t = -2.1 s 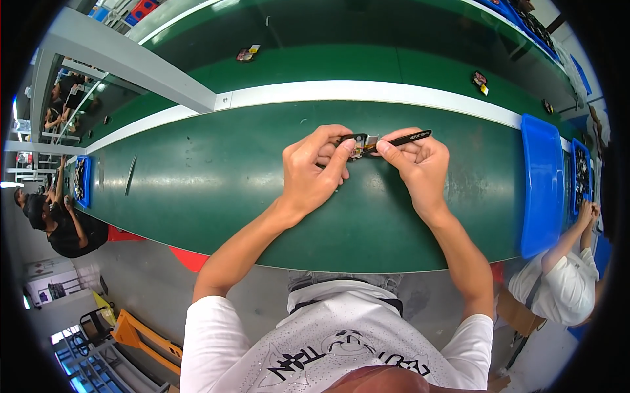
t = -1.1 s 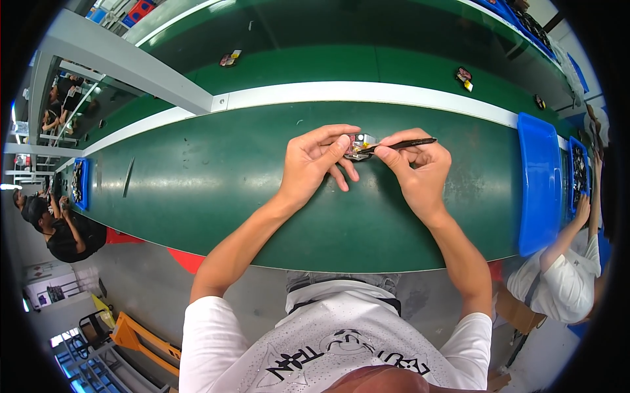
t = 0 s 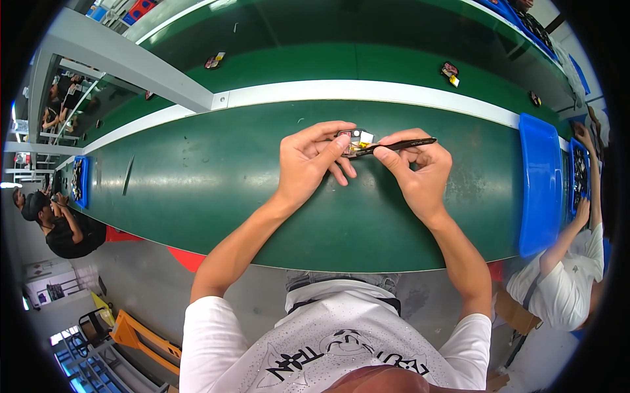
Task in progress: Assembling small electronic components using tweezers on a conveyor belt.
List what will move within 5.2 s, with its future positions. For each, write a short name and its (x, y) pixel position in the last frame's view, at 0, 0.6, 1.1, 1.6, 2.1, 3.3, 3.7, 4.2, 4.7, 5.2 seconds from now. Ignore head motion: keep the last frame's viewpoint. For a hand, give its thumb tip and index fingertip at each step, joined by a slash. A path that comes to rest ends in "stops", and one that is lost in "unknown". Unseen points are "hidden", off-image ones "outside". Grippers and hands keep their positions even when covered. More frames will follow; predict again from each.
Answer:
black tweezers: (400, 145) (396, 162) (392, 167) (390, 167) (388, 168) (390, 157) (391, 154) (398, 143) stops
small black electronic module with battery: (356, 143) (360, 145) (360, 147) (359, 151) (358, 152) (261, 56) stops
small black electronic module with battery: (450, 73) (450, 73) (450, 73) (450, 73) (450, 73) (408, 66) (389, 71) (341, 148) (360, 148) (362, 151)
left hand: (347, 138)/(354, 127) (351, 142)/(357, 128) (352, 145)/(354, 129) (350, 143)/(353, 131) (350, 141)/(350, 133) (400, 60)/(399, 54) (382, 60)/(378, 55) (338, 134)/(335, 133) (349, 145)/(347, 139) (352, 146)/(350, 138)
right hand: (378, 149)/(383, 143) (375, 160)/(379, 157) (372, 160)/(375, 162) (370, 162)/(373, 163) (369, 163)/(372, 165) (377, 158)/(381, 154) (376, 153)/(382, 149) (383, 146)/(387, 138) (384, 151)/(389, 146) (386, 149)/(389, 144)

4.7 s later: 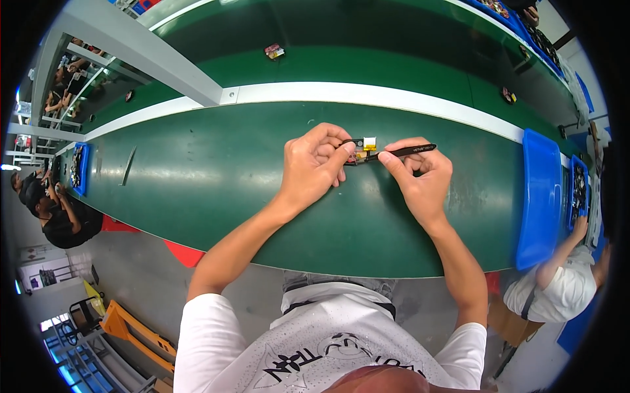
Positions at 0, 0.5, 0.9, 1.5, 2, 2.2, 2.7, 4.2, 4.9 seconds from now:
black tweezers: (402, 151) (402, 149) (404, 149) (407, 151) (405, 163) (404, 165) (402, 168) (396, 175) (385, 159)
small black electronic module with battery: (361, 150) (362, 152) (366, 152) (367, 151) (365, 151) (365, 152) (364, 155) (371, 149) (324, 27)
left hand: (350, 147)/(348, 141) (353, 149)/(351, 141) (355, 152)/(352, 140) (353, 146)/(360, 135) (351, 142)/(361, 135) (352, 143)/(361, 136) (350, 145)/(360, 140) (362, 151)/(363, 143) (337, 27)/(332, 23)
right hand: (384, 155)/(389, 150) (387, 153)/(389, 148) (389, 153)/(390, 149) (390, 154)/(394, 148) (384, 162)/(390, 159) (383, 163)/(389, 161) (379, 167)/(385, 164) (378, 169)/(378, 170) (373, 155)/(380, 154)

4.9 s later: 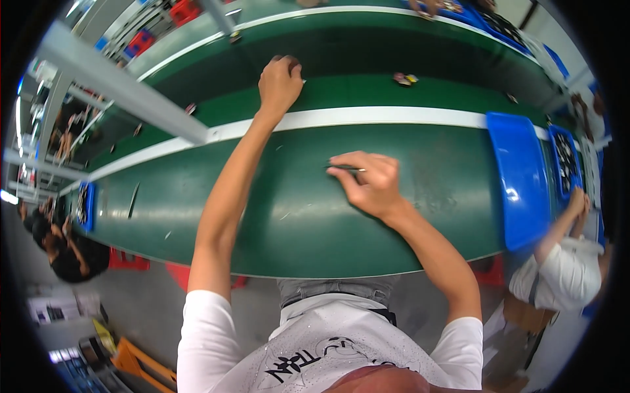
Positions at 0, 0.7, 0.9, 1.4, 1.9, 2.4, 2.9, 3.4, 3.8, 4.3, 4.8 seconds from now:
black tweezers: (345, 168) (343, 176) (342, 177) (360, 160) (360, 171) (359, 170) (370, 154) (368, 158) (364, 160) (368, 154) (369, 164)
small black electronic module with battery: (293, 65) (275, 89) stops
small black electronic module with battery: (405, 79) (399, 83) (384, 91) (323, 155) (321, 153) (321, 153) (317, 150) (317, 149) (321, 154) (324, 156) (325, 158)
left hand: (299, 64)/(296, 61) (389, 79)/(386, 78) (372, 87)/(369, 86) (320, 153)/(318, 155) (320, 155)/(318, 153) (323, 156)/(319, 150) (320, 158)/(314, 147) (320, 155)/(315, 146) (322, 159)/(320, 149) (325, 160)/(326, 152) (323, 154)/(335, 154)
right hand: (335, 167)/(339, 165) (333, 174)/(337, 171) (333, 175)/(338, 172) (344, 163)/(350, 158) (347, 169)/(350, 164) (346, 169)/(350, 166) (359, 158)/(360, 155) (353, 161)/(357, 155) (350, 164)/(354, 159) (351, 159)/(356, 154) (352, 166)/(355, 162)

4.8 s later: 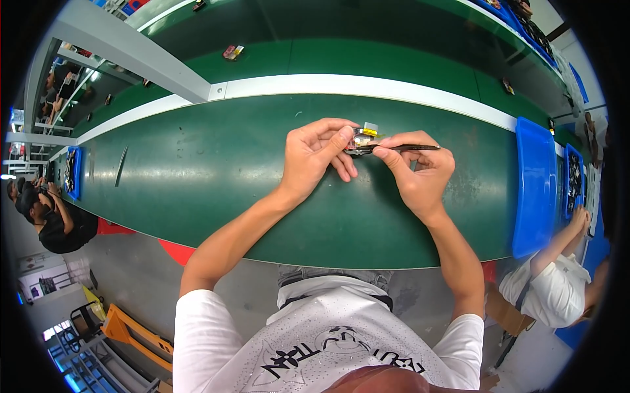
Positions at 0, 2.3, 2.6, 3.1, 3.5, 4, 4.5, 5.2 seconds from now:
black tweezers: (400, 147) (390, 173) (385, 178) (387, 182) (382, 176) (368, 160) (361, 165) (362, 160)
small black electronic module with battery: (360, 140) (360, 141) (356, 143) (349, 129) (341, 113) (286, 51) (257, 54) (257, 54)
small black electronic module with battery: (508, 86) (508, 86) (508, 86) (508, 86) (508, 86) (508, 86) (508, 86) (468, 64)
left hand: (348, 128)/(358, 129) (355, 140)/(357, 127) (353, 140)/(354, 128) (337, 123)/(345, 112) (330, 103)/(337, 97) (283, 27)/(274, 26) (437, 39)/(437, 38) (433, 51)/(425, 47)
right hand: (379, 147)/(384, 143) (374, 162)/(371, 165) (372, 166)/(368, 168) (364, 171)/(376, 167) (365, 167)/(372, 165) (358, 155)/(364, 155) (351, 159)/(359, 161) (353, 161)/(359, 160)

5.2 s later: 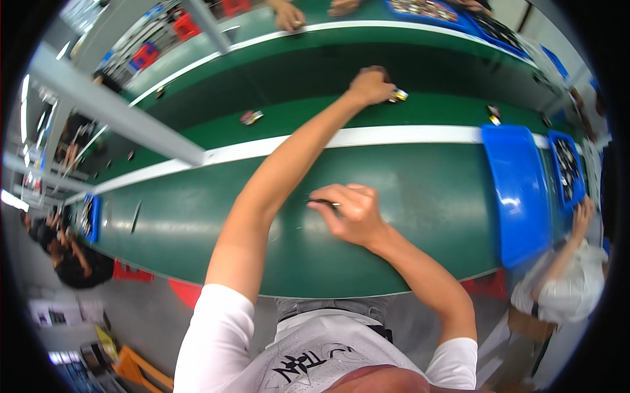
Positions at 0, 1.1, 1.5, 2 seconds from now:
black tweezers: (324, 202) (354, 186) (355, 183) (357, 181)
small black electronic module with battery: (396, 95) (304, 186) stops
left hand: (394, 88)/(387, 86) (315, 186)/(315, 179) stops
right hand: (317, 204)/(320, 202) (340, 190)/(344, 185) (341, 188)/(346, 183) (343, 186)/(346, 181)

